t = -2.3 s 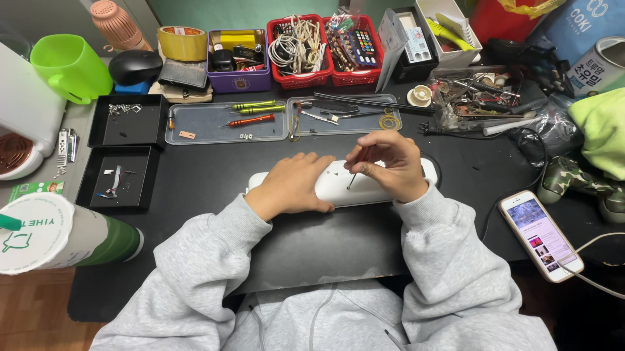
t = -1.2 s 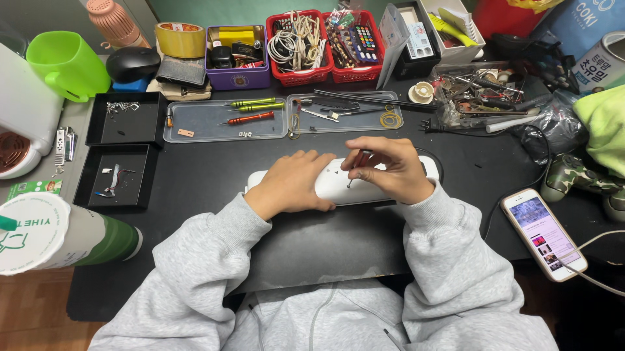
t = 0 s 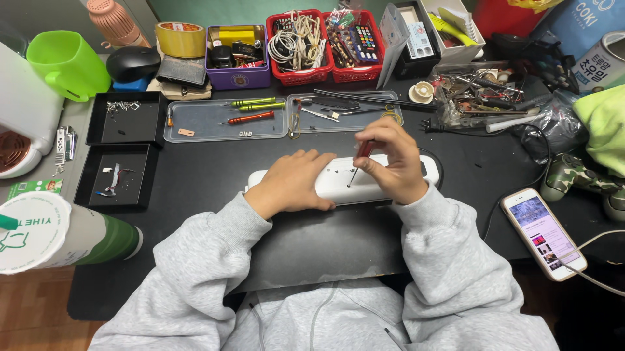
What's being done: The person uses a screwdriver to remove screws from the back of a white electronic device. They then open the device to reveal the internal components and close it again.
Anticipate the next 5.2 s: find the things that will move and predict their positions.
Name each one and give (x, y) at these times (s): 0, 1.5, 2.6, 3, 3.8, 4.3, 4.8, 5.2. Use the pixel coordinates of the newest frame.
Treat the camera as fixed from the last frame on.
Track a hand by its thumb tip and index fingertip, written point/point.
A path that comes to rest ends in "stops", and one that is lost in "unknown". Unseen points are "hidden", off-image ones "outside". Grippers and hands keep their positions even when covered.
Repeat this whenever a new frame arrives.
right hand: (353, 159)/(358, 136) (359, 153)/(362, 137) (371, 150)/(361, 137) (354, 161)/(361, 137) (369, 152)/(362, 132) (353, 162)/(359, 136) (366, 154)/(363, 132) (377, 149)/(373, 138)

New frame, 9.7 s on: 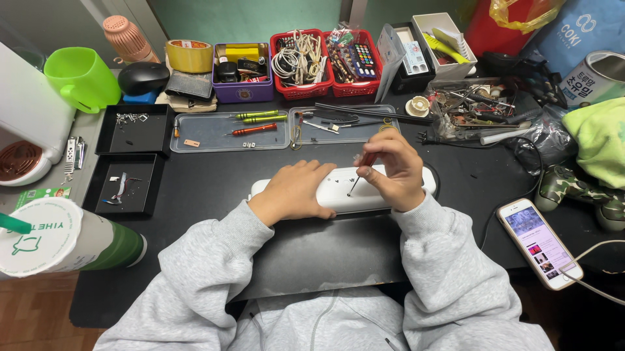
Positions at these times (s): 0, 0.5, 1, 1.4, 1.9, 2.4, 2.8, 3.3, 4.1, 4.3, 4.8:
right hand: (359, 167)/(365, 145) (366, 162)/(367, 132) (357, 170)/(365, 146) (369, 162)/(368, 135) (359, 165)/(366, 146) (375, 156)/(368, 136) (360, 162)/(368, 135) (376, 156)/(368, 138) (375, 156)/(367, 135) (357, 166)/(367, 142) (374, 156)/(370, 130)

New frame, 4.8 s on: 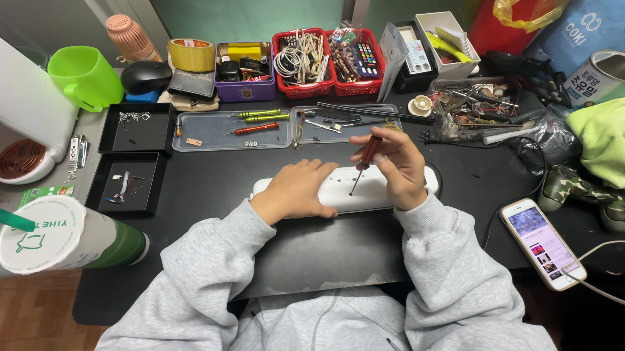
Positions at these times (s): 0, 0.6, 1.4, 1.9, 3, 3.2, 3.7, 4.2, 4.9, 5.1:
red-handled screwdriver: (364, 162) (364, 160) (375, 149) (386, 143) (394, 141) (394, 141) (394, 141) (404, 135) (403, 136) (396, 139)
long white electronic device: (345, 189) (345, 189) (345, 189) (344, 191) (344, 191) (344, 191) (344, 191) (333, 191) (311, 188) (308, 188)
left hand: (334, 214)/(335, 166) (335, 214)/(335, 166) (336, 214)/(334, 166) (351, 191)/(348, 164) (315, 133)/(321, 131) (316, 135)/(323, 135) (317, 138)/(324, 139) (368, 180)/(350, 157) (321, 215)/(315, 165) (317, 219)/(313, 164)
right hand: (377, 155)/(373, 129) (371, 152)/(372, 118) (388, 140)/(393, 111) (402, 137)/(416, 108) (409, 134)/(427, 107) (409, 134)/(427, 107) (408, 135)/(425, 107) (423, 127)/(444, 100) (418, 128)/(438, 101) (406, 132)/(427, 107)

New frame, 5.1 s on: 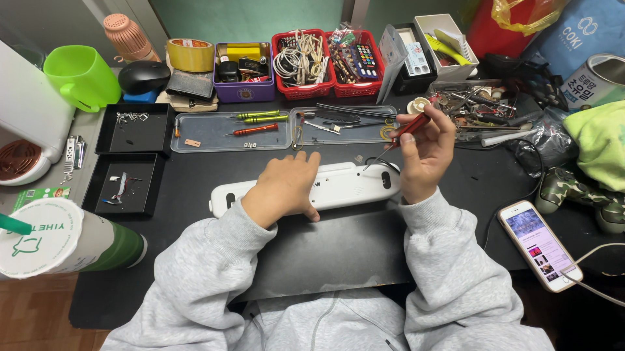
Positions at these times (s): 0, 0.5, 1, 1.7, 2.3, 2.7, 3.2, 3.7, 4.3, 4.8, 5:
red-handled screwdriver: (395, 141) (387, 144) (383, 148) (380, 147) (377, 144) (376, 145) (375, 152) stops
left hand: (317, 220)/(312, 165) (314, 218)/(321, 165) (314, 215)/(323, 170) (317, 216)/(322, 173) (318, 218)/(321, 175) (319, 218)/(321, 174) (353, 211)/(332, 172) (356, 211)/(337, 174) stops
right hand: (405, 134)/(427, 109) (391, 139)/(410, 115) (383, 141)/(400, 118) (380, 141)/(394, 118) (376, 139)/(390, 114) (374, 141)/(385, 118) (369, 150)/(382, 128) (370, 149)/(378, 132) (384, 144)/(382, 115) (374, 146)/(385, 124) (372, 150)/(383, 120)

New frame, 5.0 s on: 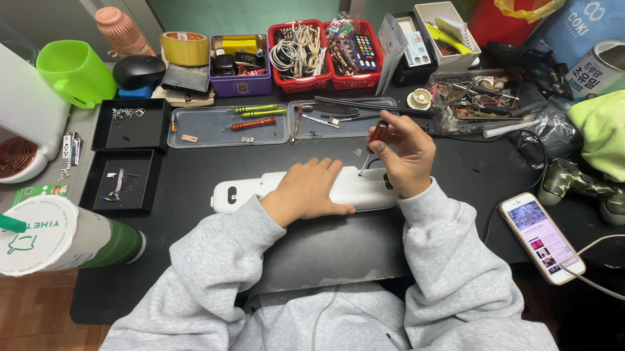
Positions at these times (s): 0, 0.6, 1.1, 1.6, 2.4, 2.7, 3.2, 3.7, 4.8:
right hand: (370, 143)/(382, 112) (392, 137)/(385, 116) (371, 144)/(383, 114) (389, 137)/(387, 114) (379, 138)/(393, 108) (385, 136)/(389, 113) (374, 137)/(390, 108) (383, 136)/(390, 113) (368, 140)/(399, 100)

